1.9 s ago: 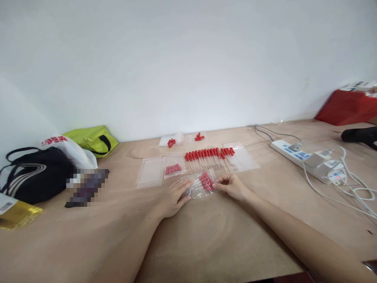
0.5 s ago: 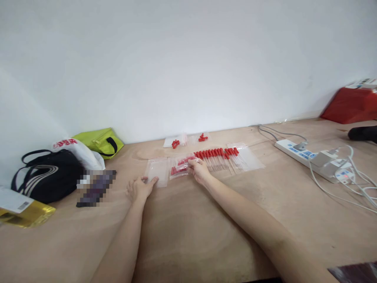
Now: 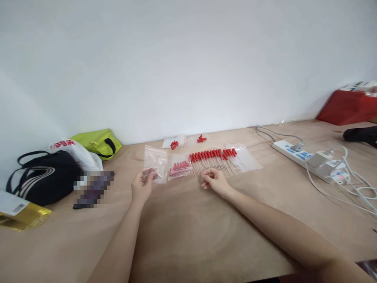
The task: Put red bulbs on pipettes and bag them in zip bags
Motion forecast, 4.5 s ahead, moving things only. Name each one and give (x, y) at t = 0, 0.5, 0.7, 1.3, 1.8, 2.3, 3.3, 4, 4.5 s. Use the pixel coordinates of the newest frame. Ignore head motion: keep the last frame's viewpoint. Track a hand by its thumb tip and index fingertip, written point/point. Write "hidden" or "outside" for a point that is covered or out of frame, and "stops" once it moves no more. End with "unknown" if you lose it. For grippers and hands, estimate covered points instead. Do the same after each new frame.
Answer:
clear zip bag: (155, 164) (204, 197) (205, 198) (205, 195) (208, 193) (208, 193) (206, 188) (208, 188) (209, 186)
pipette with red bulb: hidden hidden hidden hidden (232, 170) (232, 171) (214, 186) (212, 188) (211, 190)
left hand: (153, 171)/(151, 170) (190, 191)/(189, 181) (196, 201)/(198, 193) (202, 207)/(205, 197) (200, 205)/(205, 195) (201, 205)/(205, 195) (201, 202)/(204, 188) (198, 203)/(202, 191) (195, 198)/(198, 196)
right hand: (202, 176)/(204, 176) (232, 160)/(232, 160) (230, 158)/(230, 159) (231, 157)/(232, 158) (226, 171)/(236, 157) (226, 170)/(237, 156) (219, 188)/(222, 183) (220, 188)/(223, 186) (226, 171)/(225, 174)

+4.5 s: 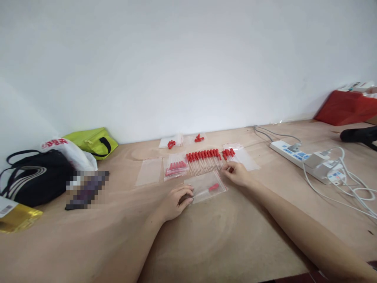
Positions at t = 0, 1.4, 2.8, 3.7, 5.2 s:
pipette with red bulb: hidden (218, 176) (207, 189) stops
pipette with red bulb: hidden hidden hidden (224, 172) (206, 186)
left hand: (191, 199)/(194, 197) (191, 200)/(195, 188) (190, 201)/(195, 194) (191, 200)/(195, 194) (191, 201)/(199, 195)
right hand: (223, 172)/(222, 174) (225, 169)/(224, 166) (228, 157)/(231, 162) (225, 165)/(229, 165) (227, 162)/(233, 147)

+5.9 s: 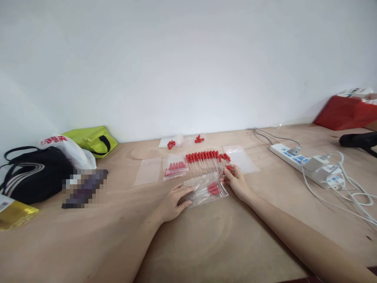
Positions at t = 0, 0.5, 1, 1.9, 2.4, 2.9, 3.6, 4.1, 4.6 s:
pipette with red bulb: (223, 175) (206, 184) (204, 185) (204, 185) (204, 185) (204, 185) (204, 185) (204, 185) hidden
pipette with red bulb: hidden hidden (225, 163) (232, 168) (236, 168) (226, 172) (233, 169) (226, 174) (211, 183)
right hand: (224, 169)/(226, 169) (213, 181)/(209, 185) (222, 164)/(222, 159) (230, 167)/(238, 161) (234, 165)/(242, 161) (225, 169)/(232, 166) (233, 167)/(240, 162) (227, 170)/(230, 168) (214, 180)/(218, 180)

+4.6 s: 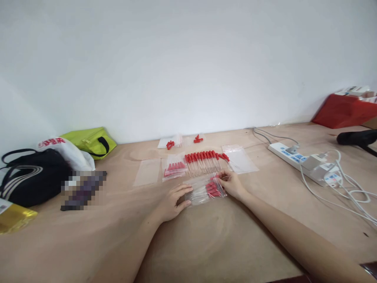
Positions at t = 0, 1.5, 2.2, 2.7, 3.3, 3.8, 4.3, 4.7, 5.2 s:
clear zip bag: (204, 189) (208, 190) (176, 165) stops
clear zip bag: (147, 172) (147, 172) (145, 184) (192, 208) (204, 190) stops
pipette with red bulb: hidden hidden hidden (231, 162) (229, 168) (217, 177) (207, 187) stops
left hand: (189, 202)/(194, 190) (173, 183)/(176, 180) (137, 193)/(136, 186) (175, 214)/(185, 203) (195, 207)/(200, 196) (195, 207)/(199, 190) (195, 206)/(200, 190) (195, 206)/(201, 193) (193, 207)/(201, 199)
right hand: (213, 180)/(217, 179) (216, 178)/(216, 182) (184, 172)/(188, 172) (228, 162)/(230, 159) (230, 161)/(235, 154) (224, 170)/(223, 169) (215, 185)/(217, 185) (215, 184)/(219, 186) (216, 186)/(215, 189)

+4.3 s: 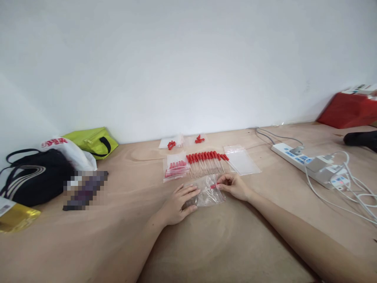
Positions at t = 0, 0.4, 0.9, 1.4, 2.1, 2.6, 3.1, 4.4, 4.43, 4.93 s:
pipette with red bulb: hidden hidden hidden (230, 163) (229, 175) (209, 188) stops
pipette with red bulb: hidden hidden hidden hidden (227, 162) (227, 162) (227, 162) (214, 182) (213, 183) (204, 186)
left hand: (196, 207)/(202, 192) (196, 208)/(203, 194) (194, 208)/(202, 200) (192, 207)/(201, 196) (193, 206)/(200, 194) (193, 205)/(199, 189) (193, 206)/(201, 196) (193, 205)/(199, 188) (193, 205)/(199, 188) (193, 205)/(200, 195)
right hand: (216, 187)/(219, 186) (216, 186)/(220, 187) (218, 187)/(217, 190) (227, 163)/(230, 156) (228, 170)/(233, 165) (216, 185)/(216, 186) (230, 163)/(231, 157) (217, 179)/(221, 177) (216, 179)/(220, 178) (223, 168)/(222, 167)

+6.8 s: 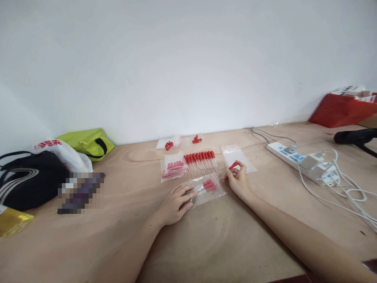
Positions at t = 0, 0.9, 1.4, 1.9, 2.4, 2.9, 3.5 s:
pipette with red bulb: (228, 171) (223, 175) (206, 188) hidden hidden hidden hidden
pipette with red bulb: hidden hidden hidden hidden (217, 158) (228, 172) (226, 176)
right hand: (227, 169)/(235, 163) (225, 170)/(230, 169) (214, 182)/(211, 185) (216, 160)/(217, 157) (216, 159)/(217, 155) (227, 169)/(233, 158) (224, 174)/(229, 165)

